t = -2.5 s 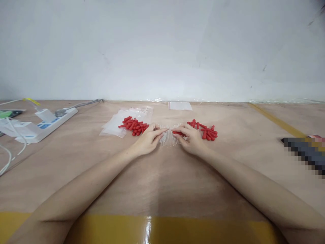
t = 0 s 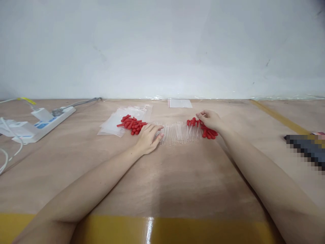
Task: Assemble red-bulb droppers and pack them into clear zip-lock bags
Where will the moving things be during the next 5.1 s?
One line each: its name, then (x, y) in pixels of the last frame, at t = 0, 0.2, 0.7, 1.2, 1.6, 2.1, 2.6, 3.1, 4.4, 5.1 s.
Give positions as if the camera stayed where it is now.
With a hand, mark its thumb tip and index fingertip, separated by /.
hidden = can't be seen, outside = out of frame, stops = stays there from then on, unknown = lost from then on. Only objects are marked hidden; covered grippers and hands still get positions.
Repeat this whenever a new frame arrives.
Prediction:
red rubber bulb: hidden (204, 125) (203, 124) (201, 112) (181, 127) (178, 134) (177, 137) (176, 140) (192, 122) hidden
clear glass dropper tube: hidden hidden hidden (166, 128) (167, 127) (168, 134) (168, 136) (168, 140) (189, 132) hidden
left hand: (162, 134)/(163, 129) (161, 133)/(161, 126) (167, 129)/(164, 128) (169, 128)/(163, 130) (165, 128)/(164, 128) (164, 135)/(163, 135) (161, 137)/(165, 140) (160, 139)/(165, 142) (157, 131)/(155, 131) (169, 130)/(163, 130)
right hand: (196, 114)/(198, 117) (203, 115)/(203, 117) (202, 123)/(206, 126) (199, 113)/(201, 113) (180, 130)/(177, 127) (177, 136)/(175, 135) (175, 139)/(173, 139) (174, 142)/(172, 142) (190, 120)/(194, 120) (203, 127)/(208, 129)

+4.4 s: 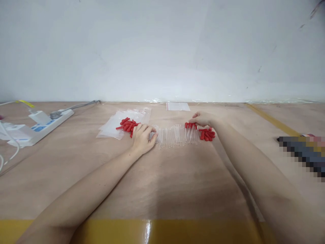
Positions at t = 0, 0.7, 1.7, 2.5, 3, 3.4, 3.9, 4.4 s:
red rubber bulb: hidden (205, 130) (192, 116) (174, 139) (174, 144) (174, 143) (172, 144) (176, 141)
clear glass dropper tube: hidden (165, 135) (162, 123) (165, 139) stops
left hand: (156, 133)/(155, 133) (168, 132)/(162, 133) (164, 124)/(164, 126) (160, 141)/(165, 140) (159, 144)/(168, 143) (160, 144)/(168, 143) (160, 145)/(169, 143) (163, 143)/(164, 142)
right hand: (188, 123)/(192, 123) (202, 130)/(206, 131) (191, 118)/(189, 117) (173, 141)/(170, 141) (173, 146)/(170, 145) (171, 145)/(169, 145) (168, 146)/(166, 146) (173, 144)/(172, 143)

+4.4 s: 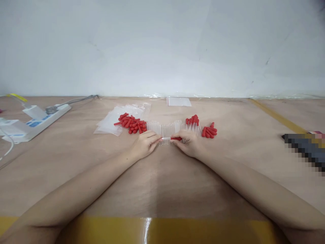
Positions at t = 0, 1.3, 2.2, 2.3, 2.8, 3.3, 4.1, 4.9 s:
red rubber bulb: (176, 138) (200, 119) hidden hidden hidden hidden hidden hidden
clear glass dropper tube: (165, 138) (196, 129) hidden hidden hidden hidden hidden hidden
red rubber bulb: hidden hidden (207, 126) (208, 126) (206, 115) (176, 133) (175, 138) (176, 137)
clear glass dropper tube: hidden hidden (163, 130) (164, 128) (164, 118) (166, 132) (167, 137) (168, 138)
left hand: (162, 140)/(163, 139) (155, 129)/(151, 129) (164, 125)/(157, 126) (163, 124)/(158, 127) (164, 117)/(163, 118) (163, 134)/(164, 132) (161, 137)/(167, 139) (165, 139)/(166, 138)
right hand: (173, 141)/(171, 140) (197, 114)/(200, 118) (207, 128)/(210, 128) (207, 128)/(209, 128) (204, 116)/(205, 115) (175, 135)/(170, 134) (173, 140)/(171, 140) (174, 140)/(172, 138)

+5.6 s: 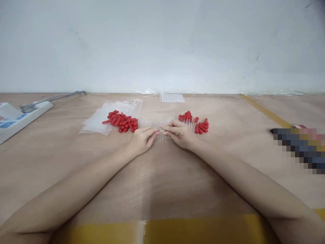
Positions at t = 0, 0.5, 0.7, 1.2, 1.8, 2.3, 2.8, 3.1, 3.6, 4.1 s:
red rubber bulb: (170, 131) (205, 109) (196, 117) (195, 119) (195, 119) (195, 119) (195, 119) hidden hidden hidden
clear glass dropper tube: (160, 132) (197, 120) (193, 127) (192, 131) hidden hidden hidden hidden hidden hidden
red rubber bulb: hidden hidden hidden hidden (203, 123) (204, 123) (204, 123) (191, 109) (169, 134) (169, 137)
clear glass dropper tube: hidden hidden hidden hidden hidden (156, 125) (157, 114) (158, 120) (159, 133) (161, 137)
left hand: (159, 134)/(161, 133) (154, 130)/(156, 126) (154, 130)/(156, 128) (151, 128)/(150, 129) (160, 125)/(156, 122) (159, 124)/(155, 124) (159, 111)/(155, 118) (155, 124)/(157, 122) (154, 134)/(157, 134) (155, 138)/(161, 136)
right hand: (164, 134)/(161, 132) (201, 100)/(203, 106) (191, 111)/(194, 115) (202, 125)/(204, 124) (203, 124)/(202, 123) (204, 123)/(205, 124) (204, 124)/(205, 124) (189, 113)/(187, 109) (169, 136)/(164, 134) (167, 139)/(164, 138)

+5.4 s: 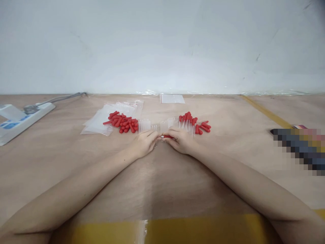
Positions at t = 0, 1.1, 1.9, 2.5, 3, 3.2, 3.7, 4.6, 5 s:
red rubber bulb: (167, 136) (174, 119) stops
clear glass dropper tube: (160, 137) (175, 131) stops
red rubber bulb: (205, 123) (205, 123) (205, 123) (176, 114) (169, 125) (169, 127) (170, 128) (169, 132) (168, 132)
clear glass dropper tube: hidden hidden (161, 125) (156, 125) (158, 126) (158, 127) (159, 128) (160, 132) (160, 132)
left hand: (159, 138)/(162, 137) (154, 129)/(152, 127) (164, 121)/(157, 125) (153, 127)/(154, 128) (155, 129)/(157, 127) (155, 129)/(158, 128) (155, 130)/(158, 129) (152, 133)/(160, 132) (157, 132)/(159, 132)
right hand: (164, 139)/(161, 138) (199, 114)/(201, 116) (201, 123)/(205, 123) (177, 114)/(174, 115) (168, 128)/(166, 124) (166, 130)/(164, 126) (167, 130)/(165, 130) (165, 135)/(165, 135) (163, 134)/(164, 134)

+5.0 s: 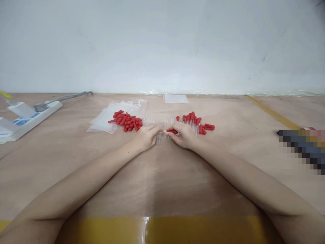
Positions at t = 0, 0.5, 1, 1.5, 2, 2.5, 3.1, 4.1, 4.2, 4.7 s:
red rubber bulb: (172, 131) (171, 132) (174, 131) (173, 134) (194, 103) (181, 119) stops
clear glass dropper tube: (164, 131) (162, 132) (163, 131) (163, 134) (182, 114) (180, 131) stops
left hand: (160, 131)/(163, 131) (160, 131)/(164, 133) (161, 132)/(161, 130) (162, 134)/(161, 135) (153, 122)/(157, 117) (158, 128)/(156, 127) (165, 131)/(159, 132) (155, 123)/(157, 118) (157, 123)/(159, 121) (156, 124)/(159, 123)
right hand: (167, 133)/(168, 134) (165, 134)/(166, 134) (169, 136)/(168, 131) (168, 137)/(166, 134) (184, 103)/(184, 105) (179, 113)/(186, 110) (206, 125)/(207, 125) (205, 123)/(210, 123) (206, 121)/(210, 122) (206, 126)/(210, 126)

